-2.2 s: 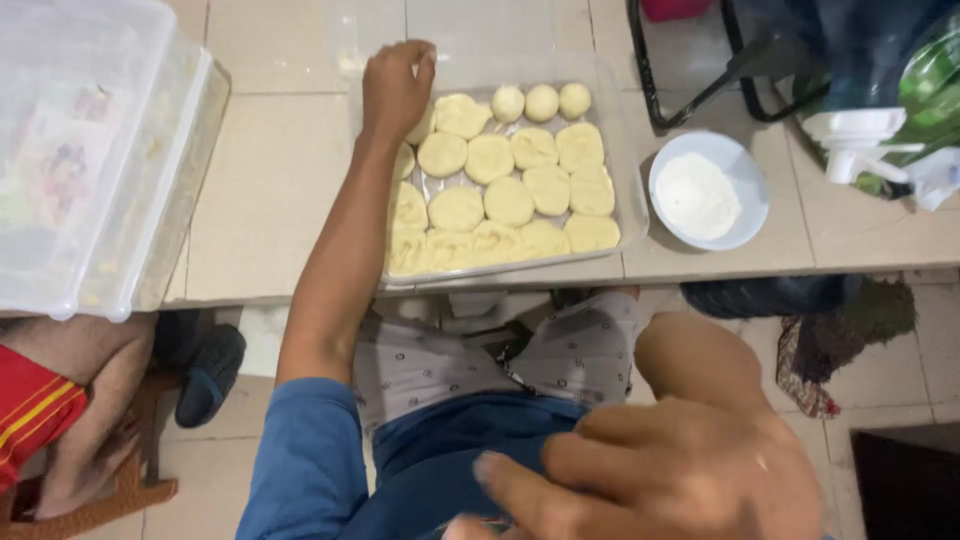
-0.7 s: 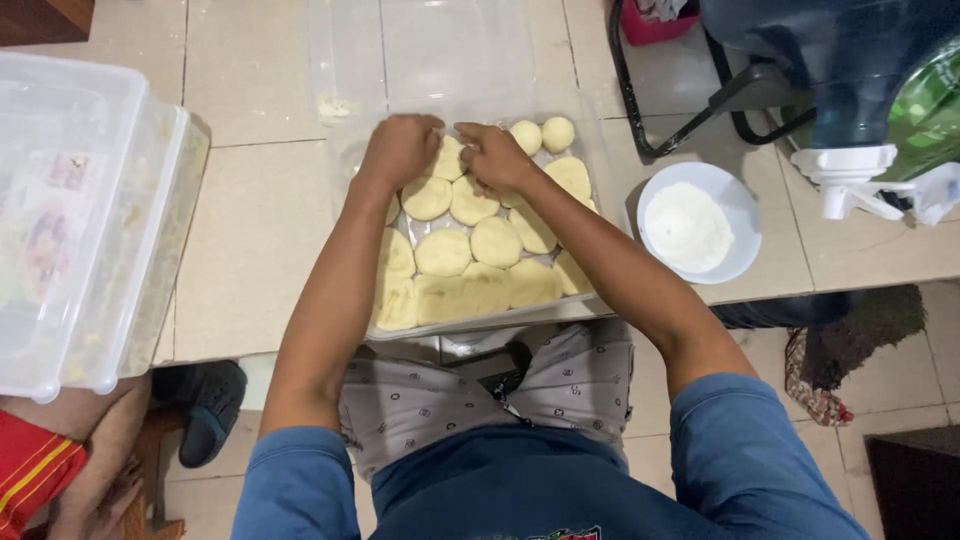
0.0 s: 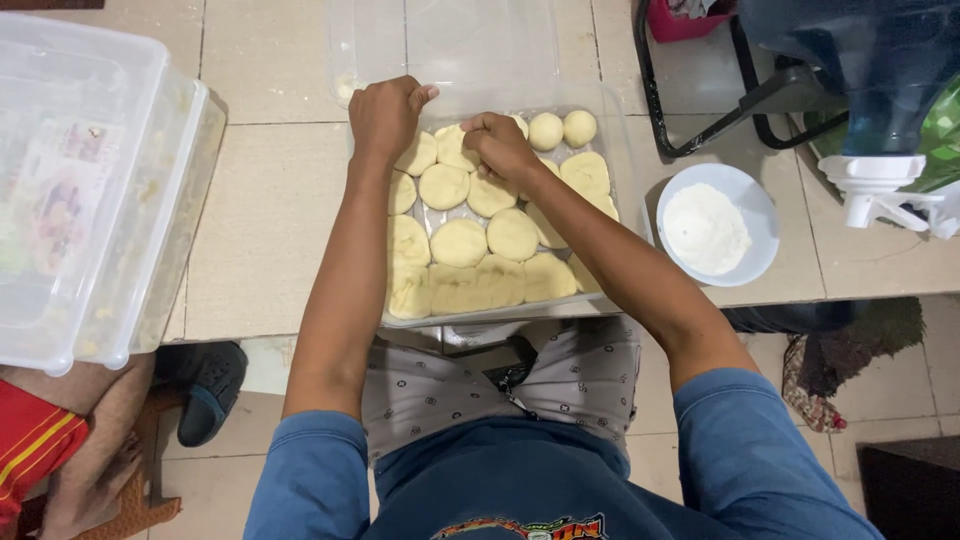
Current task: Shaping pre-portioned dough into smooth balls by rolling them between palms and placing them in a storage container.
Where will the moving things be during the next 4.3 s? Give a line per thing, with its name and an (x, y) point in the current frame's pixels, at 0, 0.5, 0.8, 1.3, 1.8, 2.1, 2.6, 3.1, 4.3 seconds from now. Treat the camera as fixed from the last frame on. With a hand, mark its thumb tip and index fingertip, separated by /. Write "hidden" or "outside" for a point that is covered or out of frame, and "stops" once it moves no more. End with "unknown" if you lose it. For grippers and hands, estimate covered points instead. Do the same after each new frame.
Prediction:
left hand: (435, 83)/(407, 115) (421, 98)/(420, 108) (438, 84)/(427, 109) (437, 86)/(420, 113) (434, 85)/(424, 107) (431, 87)/(421, 108) (433, 88)/(424, 108) (431, 91)/(422, 111) (428, 94)/(423, 109)
right hand: (469, 140)/(461, 132) (470, 137)/(459, 120) (466, 146)/(452, 124) (467, 134)/(457, 122) (452, 149)/(436, 122) (459, 145)/(446, 147) (447, 151)/(450, 151) (459, 153)/(492, 146) (462, 153)/(467, 127)

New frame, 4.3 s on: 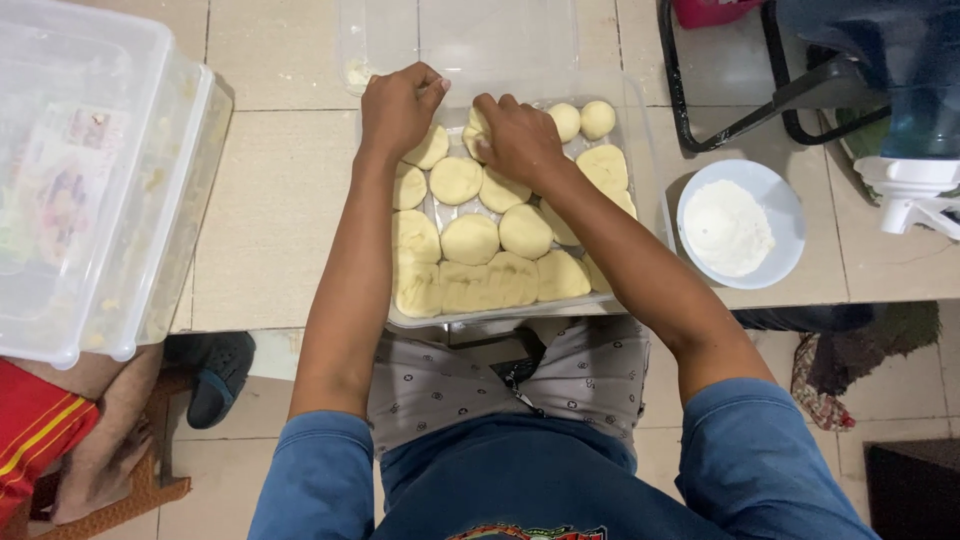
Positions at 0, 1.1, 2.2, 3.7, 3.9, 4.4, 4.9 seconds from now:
pale yellow dough piece: (477, 131) (465, 121) (472, 119) (530, 92) (528, 91) (521, 95) (524, 105)
left hand: (445, 79)/(439, 95) (445, 81)/(439, 95) (443, 83)/(437, 94) (543, 143)/(522, 25) (527, 119)/(527, 64) (531, 143)/(517, 77) (528, 146)/(510, 69)
right hand: (479, 142)/(484, 114) (477, 133)/(482, 118) (480, 137)/(483, 114) (555, 100)/(537, 43) (556, 108)/(540, 43) (532, 111)/(540, 44) (549, 101)/(527, 82)

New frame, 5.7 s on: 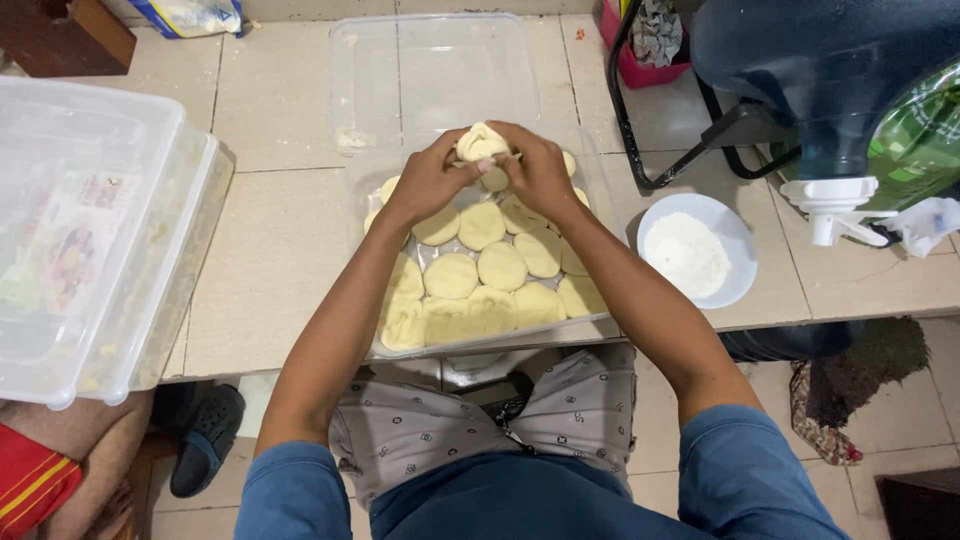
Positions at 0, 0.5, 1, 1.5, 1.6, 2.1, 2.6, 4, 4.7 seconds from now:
pale yellow dough piece: (480, 144) (475, 157) (484, 149) (508, 158) (499, 162) (463, 147) (483, 150) (480, 152) (470, 145)
left hand: (488, 162)/(477, 130) (487, 179)/(473, 135) (484, 151)/(478, 150) (500, 195)/(477, 121) (507, 203)/(484, 125) (465, 148)/(463, 133) (486, 177)/(465, 102) (475, 180)/(472, 118) (461, 155)/(469, 145)
right hand: (495, 156)/(487, 123) (509, 168)/(476, 130) (478, 177)/(490, 123) (527, 151)/(496, 136) (516, 159)/(482, 137) (495, 164)/(484, 118) (488, 156)/(486, 147) (487, 157)/(476, 146) (491, 159)/(478, 124)

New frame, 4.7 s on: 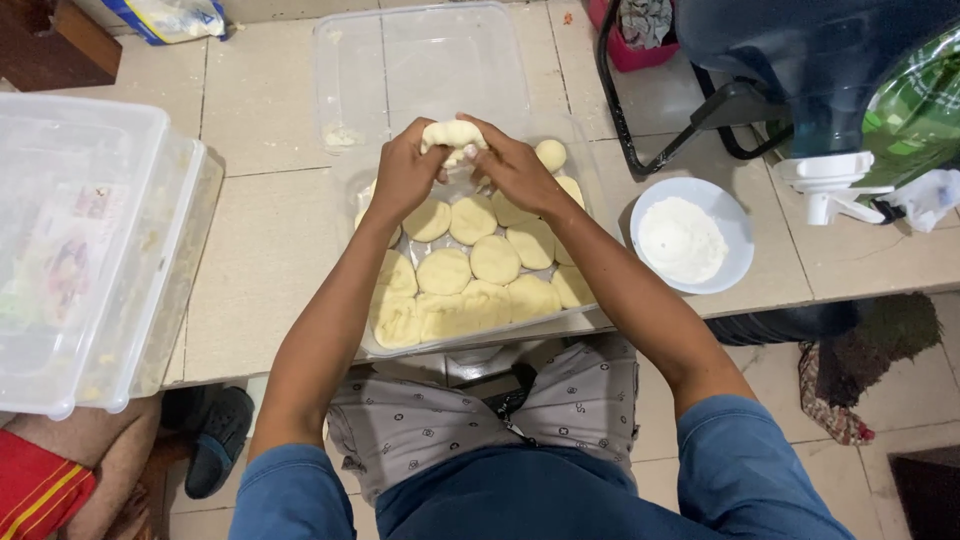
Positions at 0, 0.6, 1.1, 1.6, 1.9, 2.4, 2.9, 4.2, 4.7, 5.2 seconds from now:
pale yellow dough piece: (453, 138) (471, 149) (455, 139) (476, 149) (476, 153) (454, 151) (465, 141) (460, 154) (471, 164) (462, 157)
left hand: (444, 149)/(452, 138) (469, 146)/(475, 136) (440, 153)/(454, 126) (482, 182)/(477, 127) (484, 155)/(466, 141) (455, 158)/(452, 144) (458, 145)/(459, 130) (457, 155)/(467, 133) (469, 154)/(462, 109) (476, 150)/(477, 135)
right hand: (474, 152)/(459, 117) (497, 141)/(468, 124) (478, 144)/(479, 93) (471, 160)/(467, 126) (487, 152)/(478, 153) (481, 174)/(467, 103) (469, 151)/(473, 100) (479, 149)/(474, 98) (462, 187)/(449, 149) (469, 179)/(458, 173)

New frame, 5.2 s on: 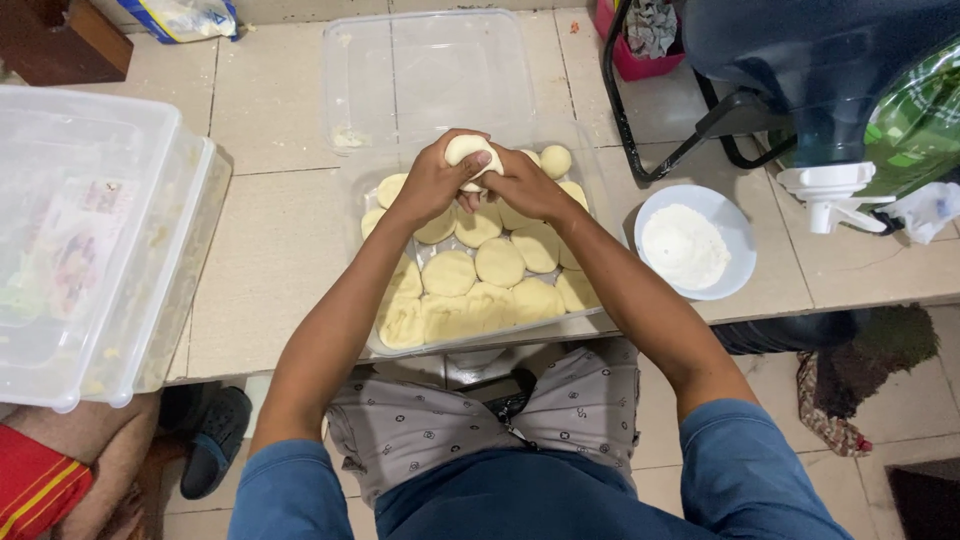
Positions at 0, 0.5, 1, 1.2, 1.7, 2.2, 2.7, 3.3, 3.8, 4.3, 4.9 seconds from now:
pale yellow dough piece: (473, 158) (469, 164) (468, 165) (470, 165) (472, 164) (483, 166) (474, 159) (491, 148) (476, 150) (484, 150) (469, 155)
left hand: (488, 151)/(489, 137) (484, 153)/(483, 143) (474, 144)/(476, 121) (469, 149)/(476, 124) (463, 140)/(477, 131) (463, 132)/(470, 120) (472, 146)/(460, 119) (485, 162)/(477, 135) (472, 159)/(467, 134) (487, 167)/(465, 117) (462, 145)/(469, 146)
right hand: (479, 180)/(468, 173) (466, 207)/(455, 170) (480, 152)/(460, 163) (481, 161)/(463, 148) (500, 148)/(470, 146) (478, 167)/(476, 148) (487, 168)/(467, 138) (498, 143)/(496, 120) (485, 172)/(475, 126) (488, 154)/(478, 132) (474, 187)/(471, 99)

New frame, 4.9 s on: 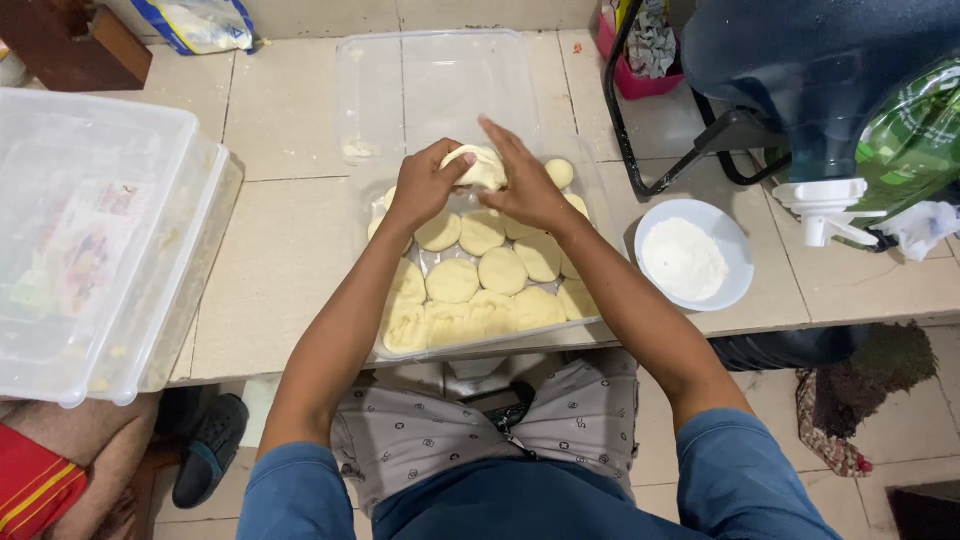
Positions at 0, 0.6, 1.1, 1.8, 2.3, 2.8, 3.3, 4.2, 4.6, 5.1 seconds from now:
left hand: (470, 157)/(477, 158) (471, 158)/(453, 134) (467, 151)/(469, 140) (496, 194)/(478, 166) (475, 179)/(472, 157) (469, 181)/(457, 124) (472, 178)/(478, 123) (493, 172)/(479, 142) (483, 161)/(475, 135) (479, 167)/(472, 155)
right hand: (481, 198)/(480, 114) (494, 192)/(476, 148) (480, 182)/(478, 134) (499, 168)/(488, 170) (482, 183)/(475, 159) (491, 165)/(478, 146) (509, 134)/(482, 135) (506, 172)/(472, 138) (486, 177)/(498, 111) (493, 169)/(482, 143)

